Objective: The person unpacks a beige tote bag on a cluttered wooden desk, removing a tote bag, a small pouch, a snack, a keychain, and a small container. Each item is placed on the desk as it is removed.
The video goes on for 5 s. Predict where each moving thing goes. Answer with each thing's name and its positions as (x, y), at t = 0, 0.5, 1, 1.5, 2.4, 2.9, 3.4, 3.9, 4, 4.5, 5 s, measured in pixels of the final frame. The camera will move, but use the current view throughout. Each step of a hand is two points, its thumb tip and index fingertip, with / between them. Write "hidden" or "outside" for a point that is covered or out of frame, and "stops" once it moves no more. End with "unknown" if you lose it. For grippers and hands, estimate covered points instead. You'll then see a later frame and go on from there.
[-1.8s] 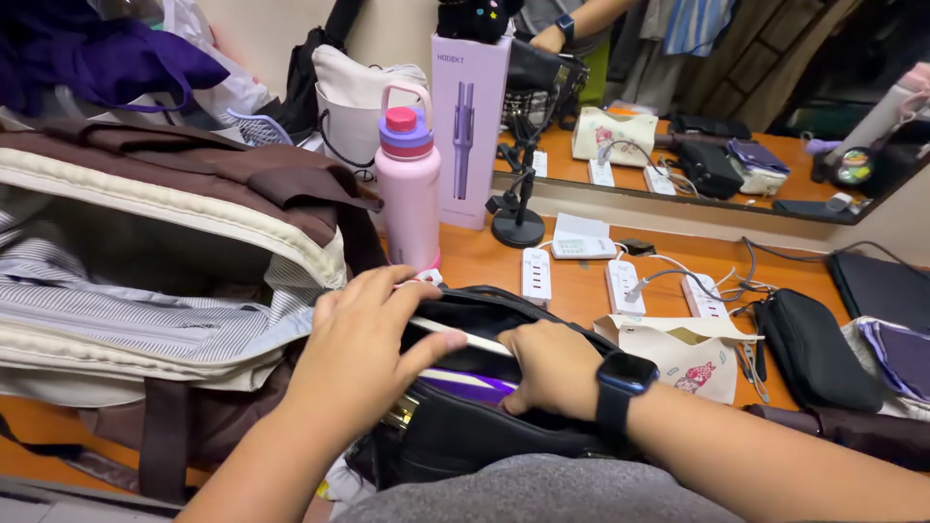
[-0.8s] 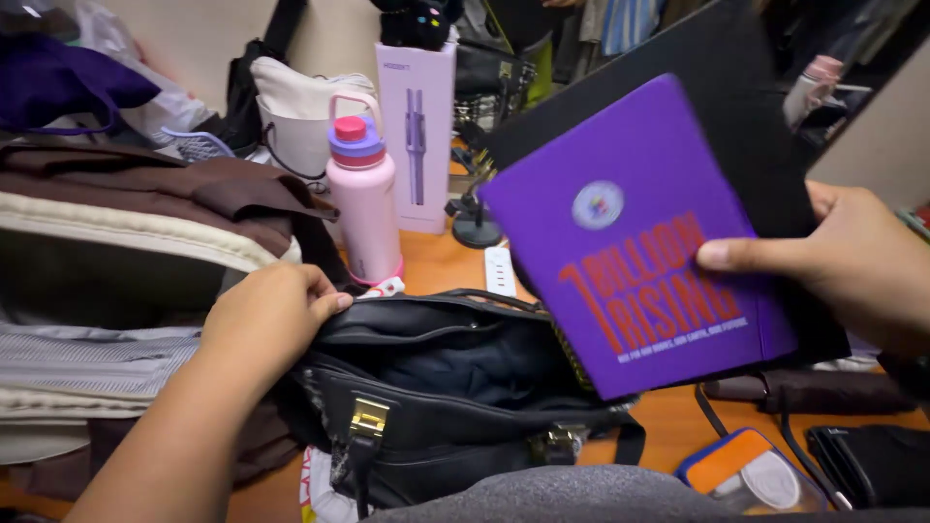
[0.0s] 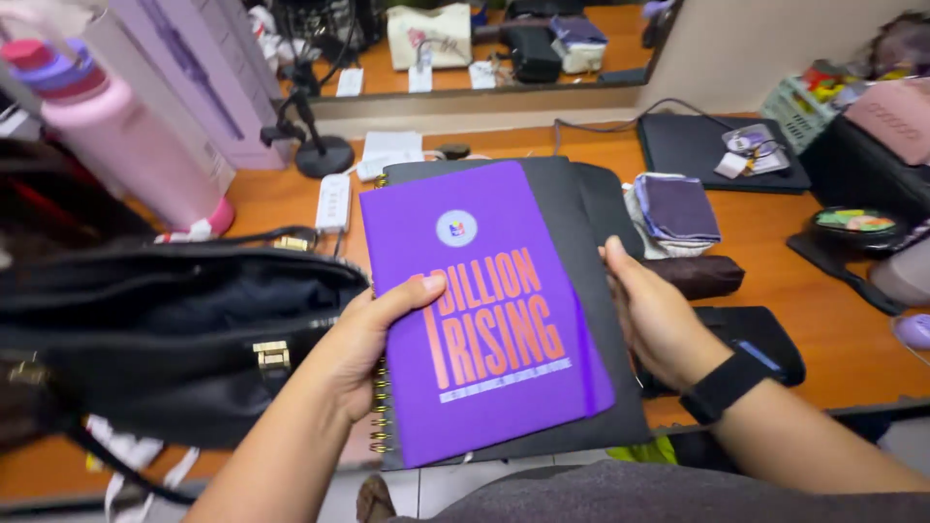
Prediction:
purple and black notebooks: (491, 312) (505, 388) (473, 366) (498, 359) (422, 348) stops
black leather handbag: (174, 334) (174, 334) (174, 334) (174, 334) (264, 308) (177, 350) (233, 322) (257, 248) (230, 268) (68, 346) outside
clear pouch with orange and blue trim: (556, 350) (604, 334) (617, 359) stops
white tote bag with colorful icons: (124, 447) (124, 447) (124, 447) (124, 447) (124, 447) (124, 447) (233, 399) outside outside outside outside
left hand: (433, 283)/(451, 286) (483, 364)/(483, 364) (446, 346)/(442, 347) (474, 336)/(414, 312) (67, 451)/(83, 441) (37, 253)/(44, 242) (216, 250)/(220, 241) outside outside outside outside
right hand: (612, 247)/(570, 256) (600, 383)/(579, 346) (625, 410)/(602, 340) (622, 401)/(605, 330) (246, 205)/(253, 177) (78, 395)/(122, 279) (198, 311)/(200, 285) (303, 220)/(318, 202) (264, 225)/(275, 202) (11, 302)/(56, 247) outside

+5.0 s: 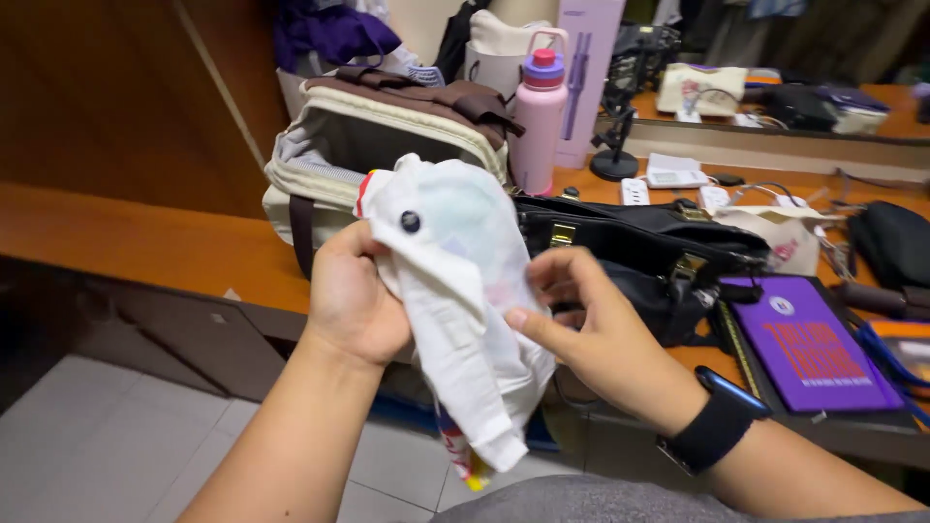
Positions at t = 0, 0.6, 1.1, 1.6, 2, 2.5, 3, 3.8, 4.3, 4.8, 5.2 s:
white tote bag with colorful icons: (458, 298) (425, 384) (523, 394) (465, 404) (754, 489) (672, 481) (561, 417) (662, 458) (628, 387) (705, 451) (826, 472)
left hand: (392, 221)/(435, 193) (373, 261)/(438, 228) (383, 248)/(379, 229) (711, 479)/(735, 479) outside (413, 275)/(415, 270) (501, 277)/(564, 282) (550, 397)/(607, 425) (294, 166)/(414, 173) (476, 319)/(500, 287) (498, 209)/(518, 207)
right hand: (523, 317)/(538, 279) (528, 389)/(526, 338) (625, 348)/(614, 341) (555, 397)/(554, 364) (740, 334)/(721, 302) (638, 315)/(636, 250) (856, 370)/(833, 364) (728, 296)/(670, 322) outside outside outside

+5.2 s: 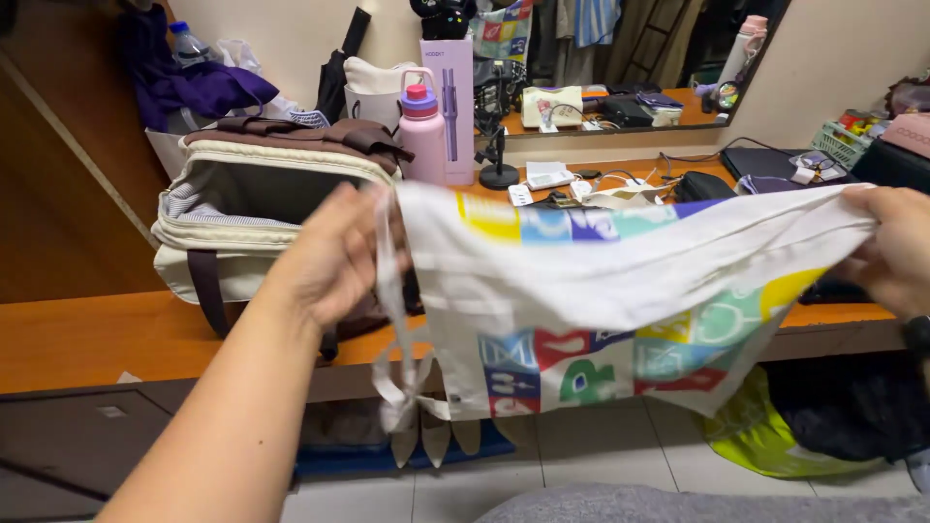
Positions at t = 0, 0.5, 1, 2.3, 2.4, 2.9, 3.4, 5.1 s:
white tote bag with colorful icons: (603, 298) (717, 264) (842, 263) (830, 266) (801, 192) (800, 248) (859, 242) (885, 125)
left hand: (380, 185)/(400, 192) (527, 146)/(527, 128) (679, 168)/(665, 161) (702, 105)/(718, 134) (687, 89)/(722, 100) (685, 157)/(718, 162) (753, 192)/(763, 218) outside
right hand: (853, 194)/(830, 200) outside outside outside outside outside/(922, 341) outside outside

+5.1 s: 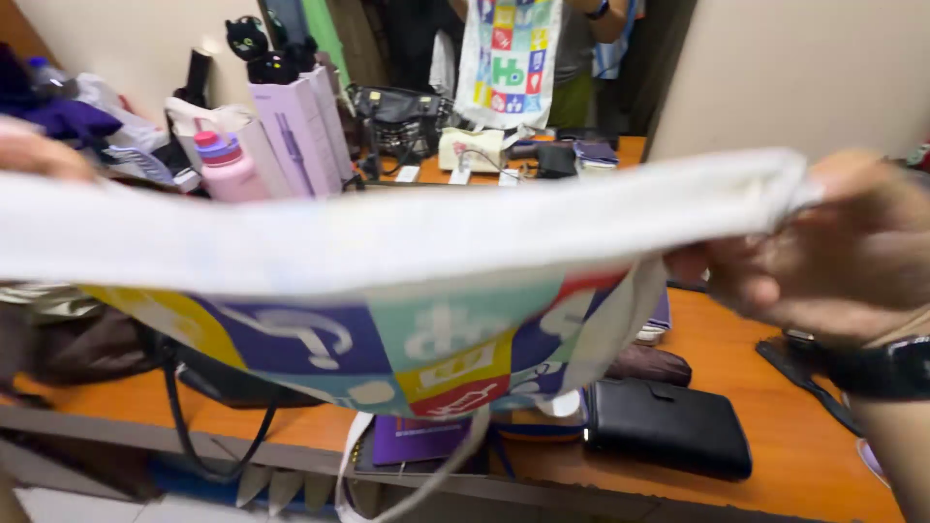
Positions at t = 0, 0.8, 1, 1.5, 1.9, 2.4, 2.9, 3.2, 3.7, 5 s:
white tote bag with colorful icons: (421, 298) (584, 308) (534, 308) (527, 348) (529, 343) (531, 348) (558, 320) (580, 328) (562, 345) (569, 354)
left hand: (177, 27)/(177, 35) (428, 131)/(397, 145) (458, 200)/(446, 203) (420, 431)/(397, 425) (440, 406)/(447, 416) (418, 420)/(420, 407) (437, 370)/(435, 323) (473, 388)/(471, 336) (416, 437)/(422, 417) (474, 347)/(445, 334)
right hand: (745, 198)/(645, 214) (737, 150)/(697, 163) (670, 198)/(665, 212) (625, 454)/(655, 446) (645, 445)/(650, 455) (662, 468)/(630, 439) (704, 389)/(697, 366) (727, 367)/(714, 353) (759, 439)/(739, 422) (649, 339)/(683, 350)

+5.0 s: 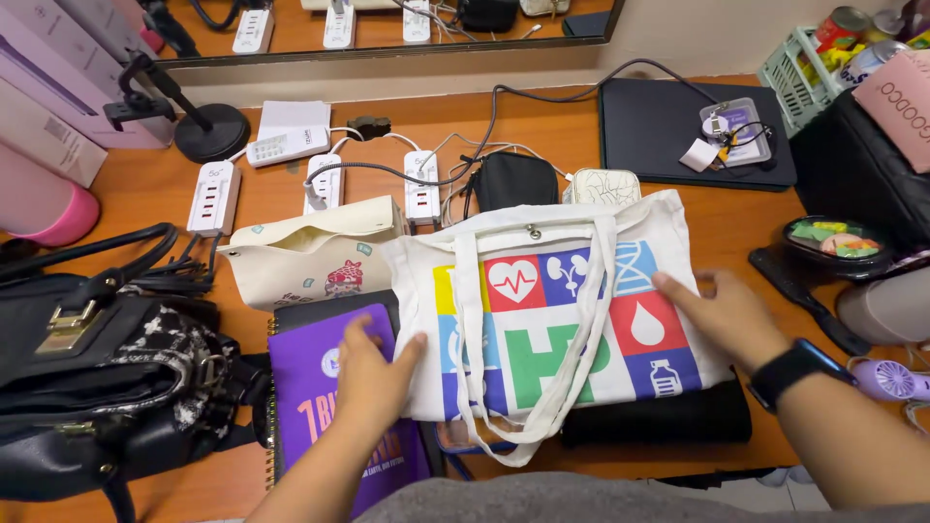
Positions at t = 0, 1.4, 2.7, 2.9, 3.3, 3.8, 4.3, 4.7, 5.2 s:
white tote bag with colorful icons: (552, 320) (575, 395) (465, 399) (477, 387) (444, 362) (437, 471) (426, 398) (424, 412) (619, 323)
folded purple cloth: (638, 270) (638, 270) (638, 270) (638, 270) (638, 270) (638, 270) (638, 270) (638, 270) (666, 265)
left hand: (420, 340)/(374, 320) outside/(723, 444) (436, 408)/(391, 357) (438, 333)/(401, 307) (415, 322)/(423, 295) outside/(387, 497) (379, 381)/(354, 389) (412, 357)/(393, 362) (665, 259)/(645, 224)
right hand: (656, 280)/(693, 278) (720, 329)/(701, 334) (485, 308)/(473, 263) (536, 309)/(563, 285) (528, 321)/(518, 309) (525, 497)/(506, 490) (477, 379)/(495, 387) (462, 406)/(449, 325) (637, 325)/(600, 266)

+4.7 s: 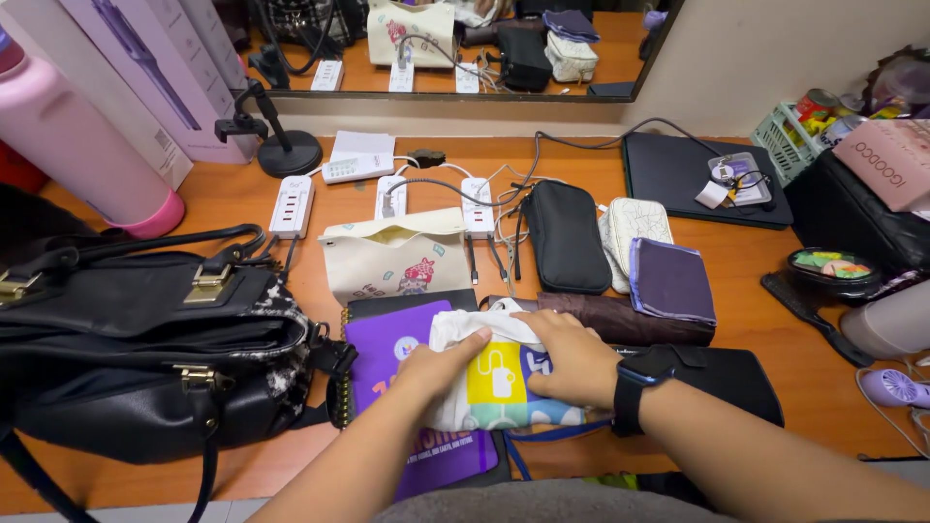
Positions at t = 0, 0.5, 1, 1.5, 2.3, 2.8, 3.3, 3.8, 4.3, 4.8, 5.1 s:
black leather handbag: (153, 356) (153, 356) (153, 356) (153, 356) (153, 356) (153, 356) (241, 305) (246, 320) (140, 298) outside outside
white tote bag with colorful icons: (501, 378) (689, 285) (760, 254) (743, 245) (765, 290) hidden hidden hidden hidden hidden hidden
folded purple cloth: (671, 280) (690, 277) (709, 274) (669, 278) hidden hidden hidden hidden hidden hidden hidden
left hand: (484, 336)/(453, 349) (724, 237)/(698, 220) (714, 250)/(687, 210) (658, 249)/(643, 220) (365, 434)/(362, 405) outside outside outside outside outside outside
right hand: (529, 379)/(516, 310) (698, 294)/(656, 257) (767, 255)/(749, 254) (732, 273)/(726, 224) (642, 302)/(628, 271) (312, 403)/(308, 380) (143, 303)/(110, 250) (155, 201)/(175, 191) (91, 196)/(98, 180) outside outside

